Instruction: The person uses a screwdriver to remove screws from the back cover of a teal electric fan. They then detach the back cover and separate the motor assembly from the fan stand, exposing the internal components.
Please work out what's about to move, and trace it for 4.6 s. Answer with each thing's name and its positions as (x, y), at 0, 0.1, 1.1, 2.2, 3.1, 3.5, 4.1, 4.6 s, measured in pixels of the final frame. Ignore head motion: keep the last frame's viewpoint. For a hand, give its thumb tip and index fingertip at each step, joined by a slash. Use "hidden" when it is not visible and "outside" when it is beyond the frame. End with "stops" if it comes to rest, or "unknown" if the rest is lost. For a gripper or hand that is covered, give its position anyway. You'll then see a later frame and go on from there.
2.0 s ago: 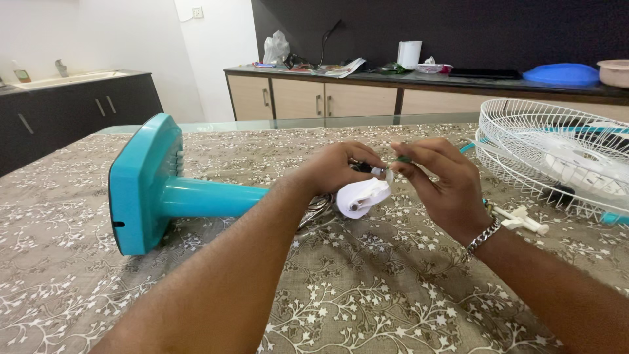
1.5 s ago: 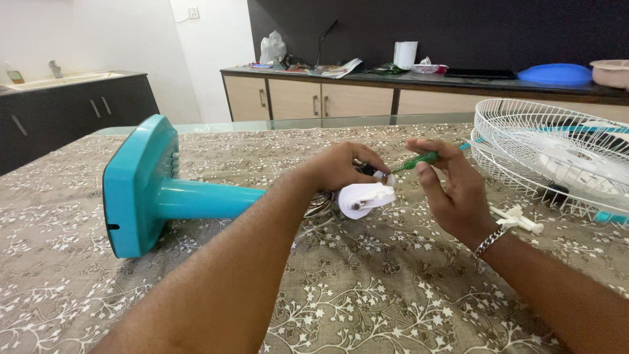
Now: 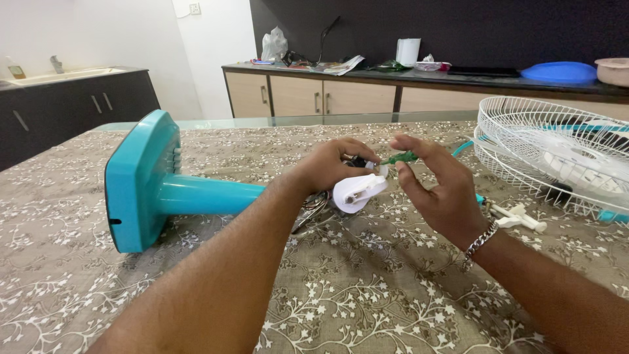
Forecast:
green-handled screwdriver: (399, 157) (399, 155) (416, 187) (400, 178) (398, 181) (394, 176) (391, 178) (400, 180)
white plastic neck bracket: (358, 192) (359, 191) (370, 204) (375, 206) (379, 210) (377, 206) (378, 209) (379, 204)
left hand: (372, 177)/(379, 159) (373, 178)/(379, 160) (382, 184)/(384, 163) (380, 184)/(378, 165) stops
right hand: (397, 169)/(398, 138) (394, 167)/(397, 140) (415, 197)/(421, 201) (409, 181)/(414, 194) (409, 183)/(412, 196) (403, 180)/(405, 190) (393, 179)/(404, 190) (396, 176)/(398, 188)

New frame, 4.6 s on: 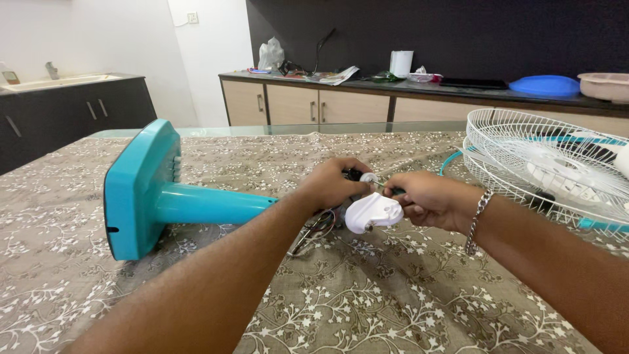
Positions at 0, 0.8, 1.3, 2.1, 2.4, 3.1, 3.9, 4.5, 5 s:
green-handled screwdriver: (392, 190) (524, 259) (534, 272) stops
fan motor assembly: (350, 179) (359, 183) (375, 201) (361, 206) (359, 206) (360, 215) (350, 217) (359, 213) (361, 210)
teal fan stand: (164, 198) (164, 198) (164, 198) (164, 198) (164, 198) (164, 198) (172, 200) (188, 195) (151, 187)
white plastic neck bracket: (372, 212) (370, 222) (358, 253) (351, 258) (351, 258) (324, 259) (312, 252) stops
left hand: (370, 193)/(366, 175) (373, 207)/(375, 165) (375, 230)/(402, 187) (354, 225)/(320, 177) (341, 219)/(316, 189) (346, 218)/(316, 198) (281, 193)/(258, 195) (284, 225)/(287, 180) (252, 185)/(248, 144)
right hand: (390, 185)/(392, 197) (500, 244)/(505, 245) (506, 258)/(518, 252) (382, 239)/(403, 181) (380, 238)/(396, 196) (379, 257)/(382, 221) (387, 243)/(378, 223) (386, 234)/(387, 217) (388, 230)/(386, 213)

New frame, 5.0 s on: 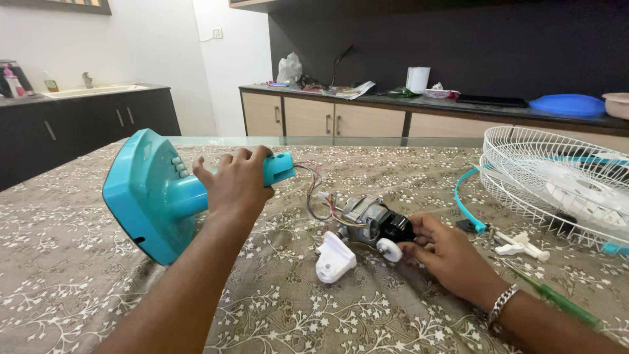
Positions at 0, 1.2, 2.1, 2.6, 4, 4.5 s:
fan motor assembly: (374, 223) (379, 222) (362, 224) (361, 224) (363, 223) (382, 233)
teal fan stand: (177, 195) (210, 207) stops
left hand: (269, 195)/(266, 156) (406, 252)/(344, 212) (338, 228)/(333, 198) (342, 208)/(332, 197) (342, 218)/(334, 207) (383, 275)/(381, 233)
right hand: (401, 245)/(399, 228) (407, 218)/(405, 198) (387, 234)/(396, 218) (462, 211)/(477, 207) (459, 220)/(466, 213) (470, 229)/(468, 224)

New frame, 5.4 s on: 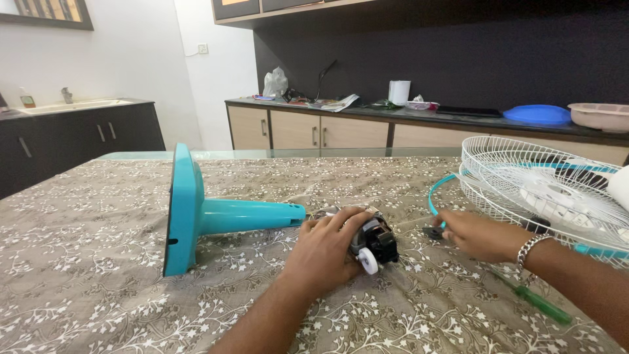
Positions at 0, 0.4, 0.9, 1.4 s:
fan motor assembly: (374, 238) (373, 238) (368, 227) (370, 228)
left hand: (366, 272)/(371, 212) (359, 262)/(370, 212) (356, 250)/(352, 203) (356, 251)/(353, 205)
right hand: (443, 234)/(439, 235) (397, 216)/(393, 212) (377, 210)/(374, 205) (363, 215)/(364, 213)

